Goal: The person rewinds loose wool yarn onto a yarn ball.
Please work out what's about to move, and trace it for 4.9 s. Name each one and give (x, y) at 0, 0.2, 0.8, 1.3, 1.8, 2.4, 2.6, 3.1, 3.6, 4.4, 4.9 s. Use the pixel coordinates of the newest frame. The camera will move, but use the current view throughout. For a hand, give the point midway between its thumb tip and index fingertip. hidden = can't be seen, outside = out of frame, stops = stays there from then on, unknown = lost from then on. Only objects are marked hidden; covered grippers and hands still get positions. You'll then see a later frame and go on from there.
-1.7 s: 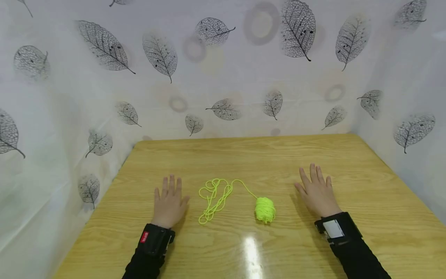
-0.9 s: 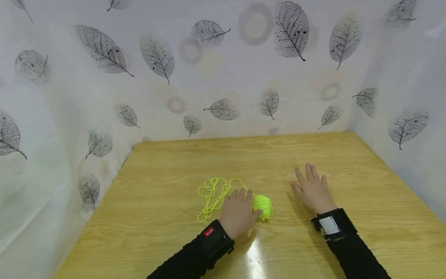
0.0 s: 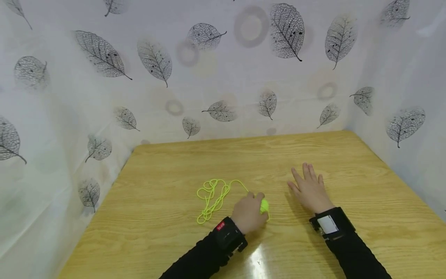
neon yellow yarn ball: (262, 207) (258, 197) (240, 184) (233, 179) (225, 172) (221, 170) (223, 173) (236, 197) (238, 199) (233, 176) (237, 185)
left hand: (265, 205) (262, 194) (243, 181) (235, 176) (225, 168) (217, 168) (220, 170) (237, 192) (241, 196) (230, 172) (234, 179)
right hand: (291, 176) (286, 176) (256, 170) (242, 176) (241, 194) (252, 190) (250, 191) (246, 194) (248, 190) (239, 199) (240, 198)

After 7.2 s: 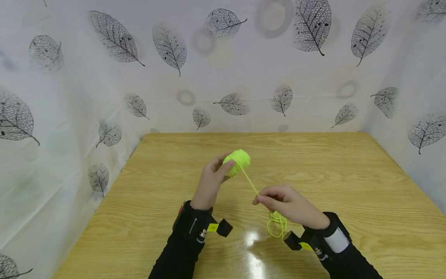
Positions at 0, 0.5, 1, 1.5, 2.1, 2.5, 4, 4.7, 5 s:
neon yellow yarn ball: (237, 162) (242, 169) (255, 198) (257, 204) (249, 192) (243, 176) (259, 206) (250, 188) (243, 174)
left hand: (233, 158) (239, 166) (255, 192) (261, 199) (251, 187) (243, 172) (260, 200) (252, 184) (243, 170)
right hand: (257, 201) (257, 199) (267, 191) (266, 189) (268, 188) (264, 193) (272, 190) (265, 194) (264, 198)

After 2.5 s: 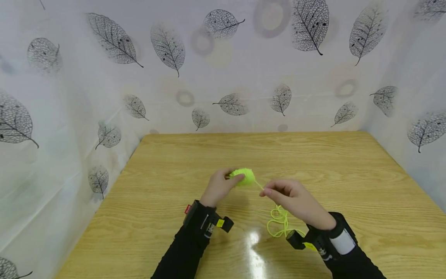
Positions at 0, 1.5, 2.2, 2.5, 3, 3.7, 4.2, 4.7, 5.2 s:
neon yellow yarn ball: (242, 177) (258, 206) (249, 188) (242, 174) (245, 170) (253, 202) (253, 204) (248, 189) (240, 169)
left hand: (242, 172) (259, 200) (251, 184) (242, 170) (242, 169) (255, 195) (257, 199) (250, 185) (239, 165)
right hand: (263, 193) (271, 190) (264, 194) (262, 198) (259, 206) (268, 196) (269, 191) (265, 194) (258, 201)

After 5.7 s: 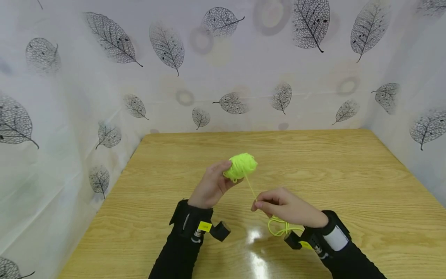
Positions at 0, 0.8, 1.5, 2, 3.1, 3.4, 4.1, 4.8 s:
neon yellow yarn ball: (240, 166) (255, 205) (250, 190) (245, 171) (249, 195) (251, 200) (249, 184) (254, 180)
left hand: (238, 164) (256, 198) (253, 186) (242, 167) (249, 189) (253, 195) (250, 179) (252, 176)
right hand: (255, 208) (270, 190) (263, 191) (255, 201) (270, 186) (272, 183) (258, 195) (249, 202)

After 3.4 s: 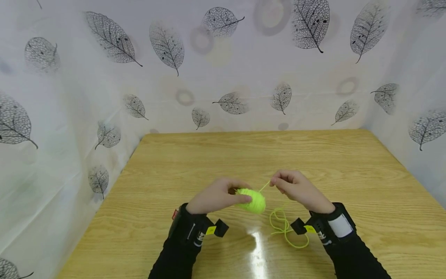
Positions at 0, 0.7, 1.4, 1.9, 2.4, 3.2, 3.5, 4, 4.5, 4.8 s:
neon yellow yarn ball: (251, 200) (249, 184) (254, 180) (258, 198) (259, 203) (253, 189) (253, 184) (255, 181) (256, 198) (255, 198)
left hand: (254, 195) (250, 179) (252, 176) (257, 192) (260, 197) (254, 184) (252, 179) (251, 177) (255, 191) (254, 192)
right hand: (272, 183) (258, 195) (249, 202) (258, 198) (266, 189) (259, 194) (255, 197) (251, 204) (264, 199) (267, 192)

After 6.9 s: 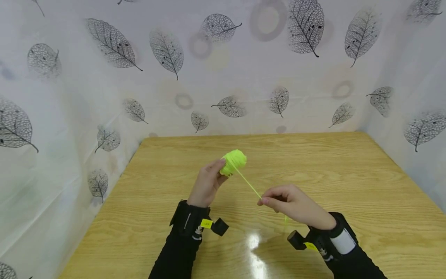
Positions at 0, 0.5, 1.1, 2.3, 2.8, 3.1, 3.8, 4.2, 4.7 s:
neon yellow yarn ball: (233, 162) (247, 193) (253, 204) (239, 167) (250, 193) (255, 208) (251, 197) (246, 182) (240, 169)
left hand: (227, 160) (247, 187) (255, 198) (234, 165) (248, 185) (256, 199) (252, 191) (246, 176) (235, 164)
right hand: (260, 203) (267, 197) (266, 189) (258, 199) (265, 198) (267, 195) (267, 186) (267, 189) (262, 195)

